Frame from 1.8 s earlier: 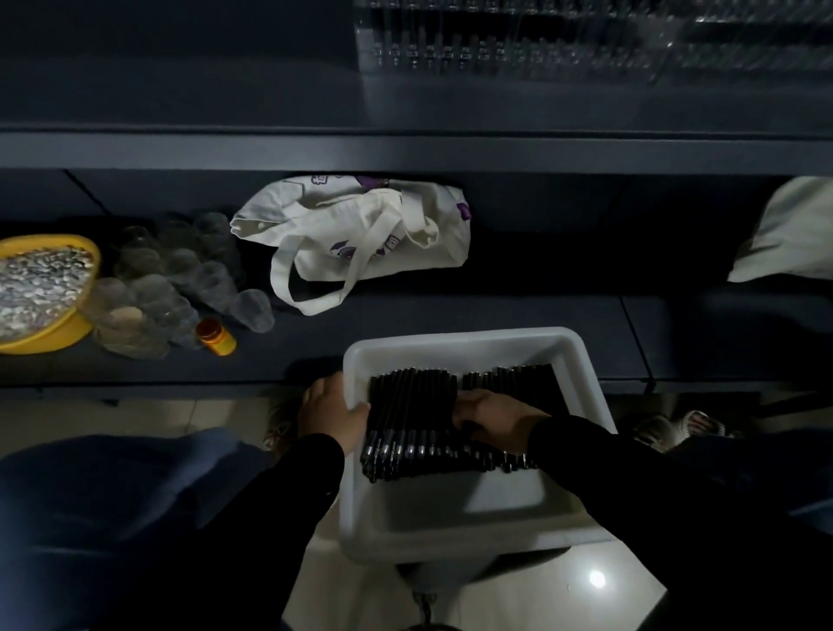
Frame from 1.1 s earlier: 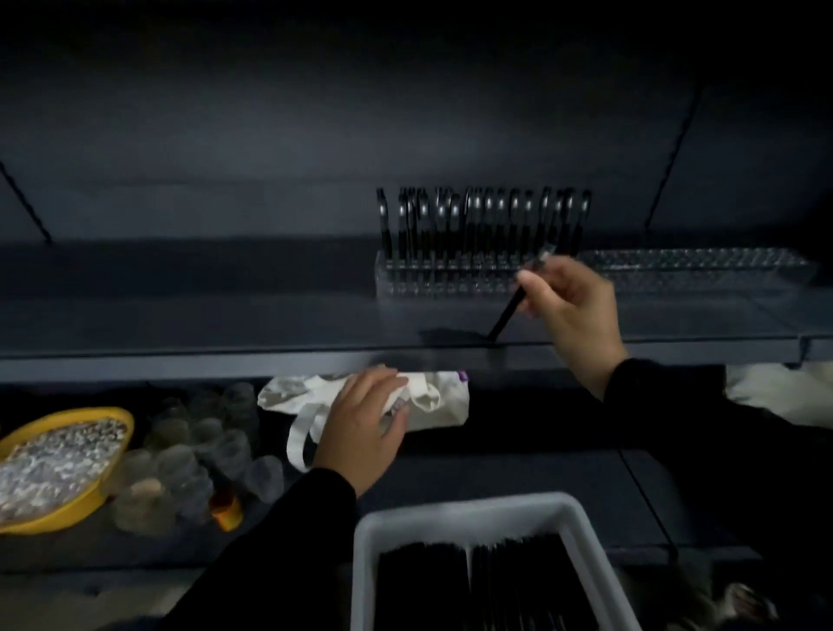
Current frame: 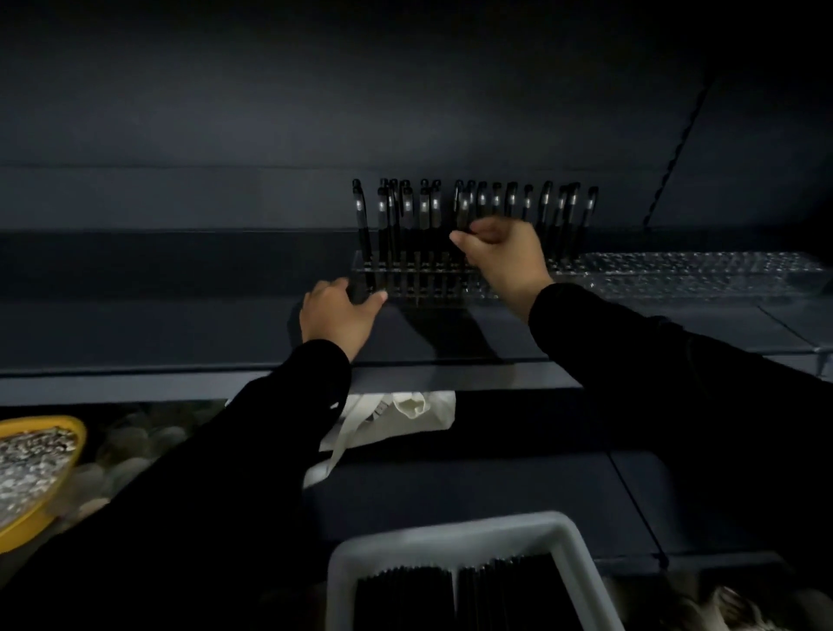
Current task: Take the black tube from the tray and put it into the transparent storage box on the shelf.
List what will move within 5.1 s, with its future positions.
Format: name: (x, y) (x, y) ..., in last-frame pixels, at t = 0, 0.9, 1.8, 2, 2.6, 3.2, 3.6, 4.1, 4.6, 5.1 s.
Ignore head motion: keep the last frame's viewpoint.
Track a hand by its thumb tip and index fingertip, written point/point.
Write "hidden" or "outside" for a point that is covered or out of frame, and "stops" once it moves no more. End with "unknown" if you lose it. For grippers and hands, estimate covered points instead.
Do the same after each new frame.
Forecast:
black pen: hidden hidden (478, 501) (501, 375) (514, 175) (475, 231) stops
left hand: (380, 286)/(346, 279) (352, 620)/(329, 572) (363, 565)/(328, 524) (380, 464)/(365, 428) (391, 296)/(352, 273) (387, 295)/(351, 277) (386, 297)/(351, 279) (381, 495)/(348, 432) outside outside
right hand: (453, 232)/(466, 232) outside (473, 488)/(483, 491) (499, 373)/(510, 382) (504, 166)/(519, 175) (469, 223)/(471, 231) (468, 221)/(477, 224) (509, 431)/(519, 416) outside outside

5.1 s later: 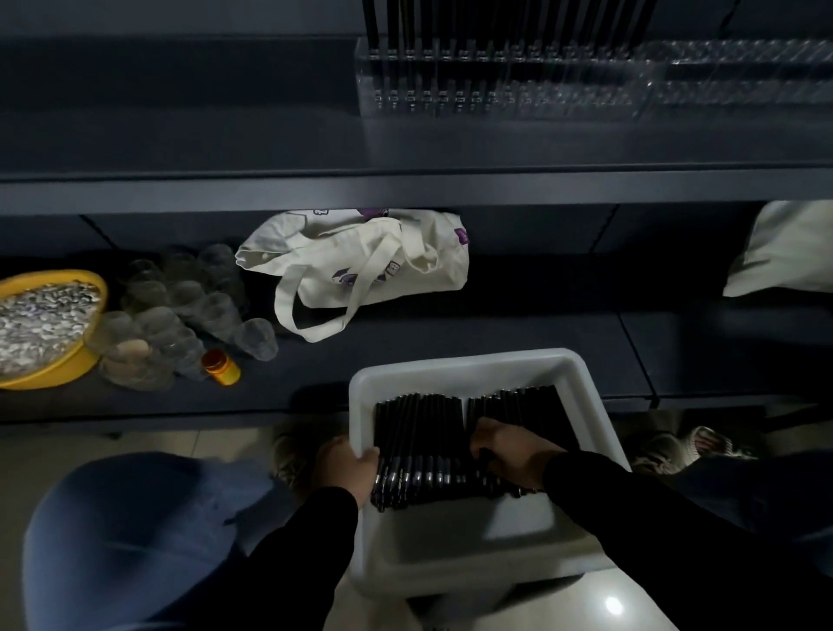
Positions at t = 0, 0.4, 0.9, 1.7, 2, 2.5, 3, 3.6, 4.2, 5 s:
black pen: hidden (481, 373) (572, 137) outside (523, 4) (520, 14) stops
black pen: hidden hidden hidden hidden hidden hidden hidden hidden (485, 455) (580, 76)
left hand: (370, 447)/(369, 449) (373, 436)/(359, 431) (386, 185)/(359, 160) (390, 103)/(357, 100) (391, 104)/(359, 100) (398, 137)/(360, 102) (375, 429)/(339, 402) (364, 450)/(369, 453) (363, 449)/(368, 451) (379, 157)/(350, 145)
right hand: (482, 452)/(482, 460) (481, 380)/(480, 382) (572, 95)/(564, 81) outside outside/(516, 5) (549, 76)/(559, 60) (506, 389)/(501, 370) (478, 463)/(474, 478) (488, 454)/(490, 465) (583, 27)/(584, 29)

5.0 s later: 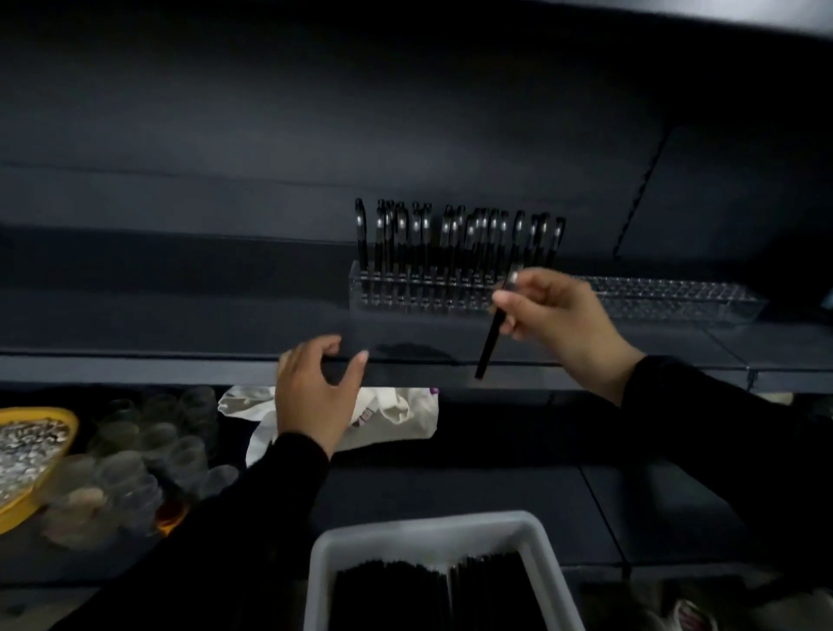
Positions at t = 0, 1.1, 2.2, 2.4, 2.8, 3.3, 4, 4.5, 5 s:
black pen: (496, 325) (482, 254) hidden hidden hidden (486, 256) (486, 256) (486, 256) hidden
black pen: hidden hidden hidden outside (446, 580) (515, 308) (520, 211) (496, 257) (501, 261)
left hand: (359, 354)/(338, 342) (374, 298)/(347, 288) (320, 615)/(319, 603) (319, 620)/(320, 606) (325, 592)/(293, 547) (358, 352)/(349, 324) (375, 295)/(352, 286) (373, 296)/(352, 290) (351, 518)/(327, 473)
right hand: (495, 299)/(495, 300) (474, 246)/(483, 257) outside outside (448, 579)/(435, 577) (520, 282)/(504, 271) (524, 208)/(510, 211) (502, 265)/(487, 265) (499, 452)/(493, 436)

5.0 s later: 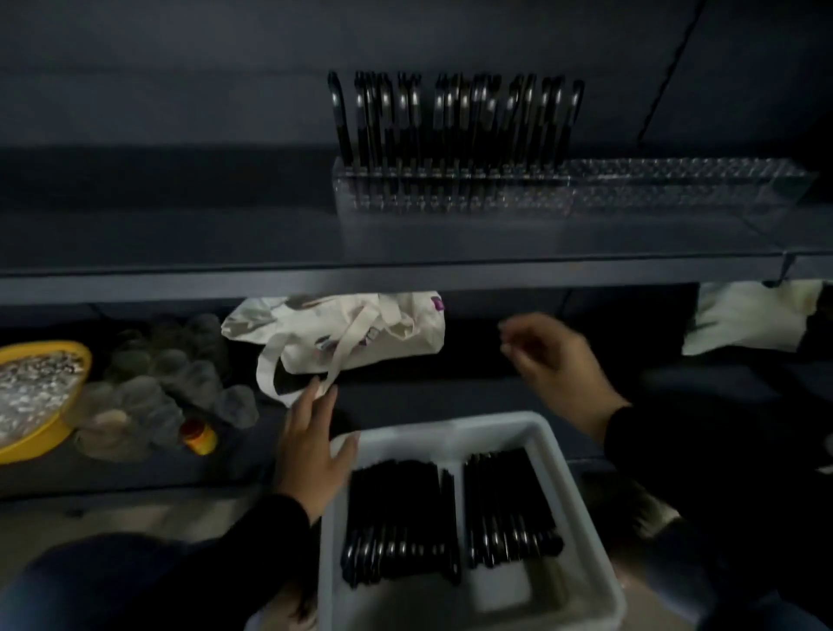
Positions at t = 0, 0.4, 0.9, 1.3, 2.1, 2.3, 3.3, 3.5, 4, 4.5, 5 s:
black pen: hidden hidden (475, 491) (503, 390) (543, 86) (558, 67) (514, 138) (514, 138) hidden hidden hidden
left hand: (357, 422)/(331, 382) (343, 508)/(324, 465) (339, 510)/(326, 476) (349, 428)/(356, 415) (367, 200)/(338, 198) (362, 198)/(335, 197) (352, 201)/(322, 181) (347, 276)/(323, 235) (346, 512)/(338, 501) (339, 510)/(334, 494) (339, 507)/(331, 488)
right hand: (504, 352)/(498, 335) (481, 521)/(469, 527) (485, 502)/(480, 509) (500, 384)/(509, 378) (529, 86)/(544, 94) (546, 65)/(557, 73) (509, 154)/(527, 138) (501, 248)/(513, 231) (451, 493)/(443, 476) (434, 523)/(436, 526) (452, 525)/(447, 527)

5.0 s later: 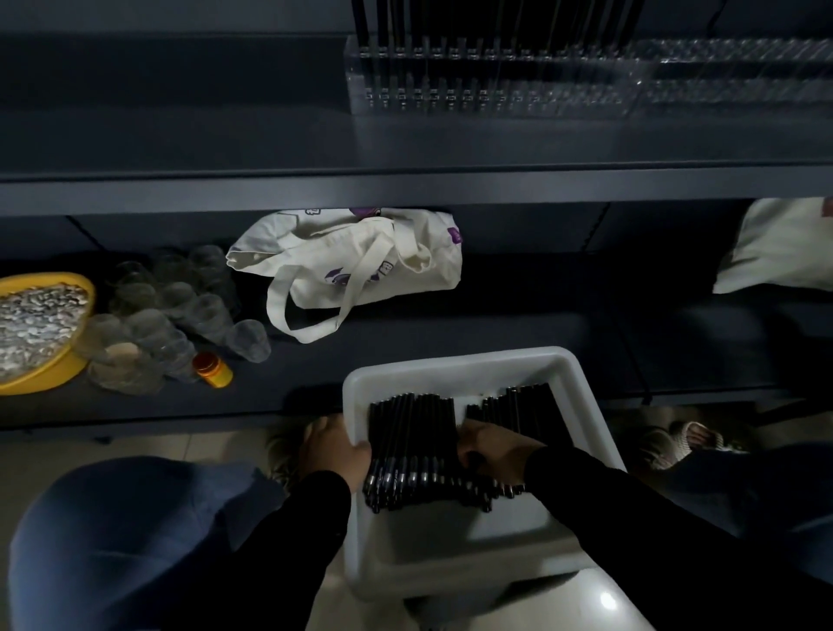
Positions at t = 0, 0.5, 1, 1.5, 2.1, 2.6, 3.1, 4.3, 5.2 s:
black pen: (465, 453) (507, 315) outside outside outside outside (597, 1) hidden hidden
left hand: (360, 437)/(351, 419) (395, 351)/(347, 322) (373, 120)/(334, 77) (383, 93)/(335, 79) (373, 87)/(343, 97) (373, 89)/(342, 99) (370, 92)/(341, 97) (366, 444)/(344, 418) (369, 349)/(339, 324)
right hand: (473, 456)/(468, 457) (509, 314)/(512, 299) outside outside outside outside outside/(599, 10) (467, 456)/(454, 453) (497, 318)/(503, 303)

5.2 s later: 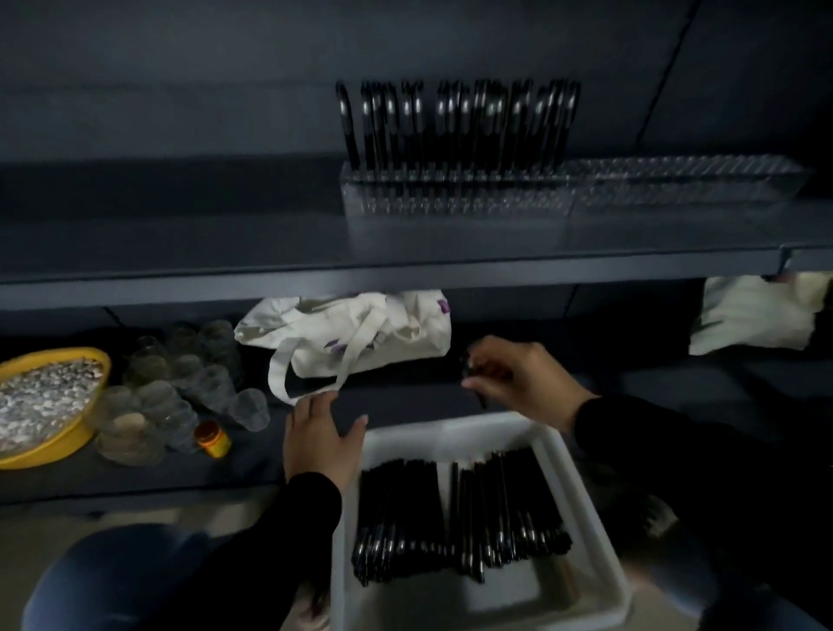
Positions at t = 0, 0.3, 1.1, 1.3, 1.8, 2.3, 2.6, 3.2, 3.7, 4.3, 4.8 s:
black pen: (474, 380) (539, 163) (556, 85) (544, 113) (544, 135) (545, 135) (545, 135) hidden hidden hidden hidden
black pen: hidden hidden hidden hidden hidden hidden hidden (455, 521) (454, 493) (557, 148) (574, 84)
left hand: (358, 416)/(332, 393) (352, 267)/(330, 239) (360, 209)/(340, 206) (357, 212)/(342, 211) (358, 213)/(344, 213) (350, 225)/(341, 216) (379, 415)/(369, 378) (357, 493)/(345, 464) (361, 483)/(325, 446) (369, 263)/(360, 238) (378, 208)/(336, 199)
right hand: (466, 385)/(470, 372) (537, 143)/(564, 132) (550, 84)/(564, 94) (538, 111)/(552, 115) (537, 130)/(551, 140) (534, 199)/(547, 173) (484, 384)/(481, 367) (465, 520)/(438, 507) (458, 485)/(455, 488) (561, 128)/(565, 139) (565, 90)/(565, 102)

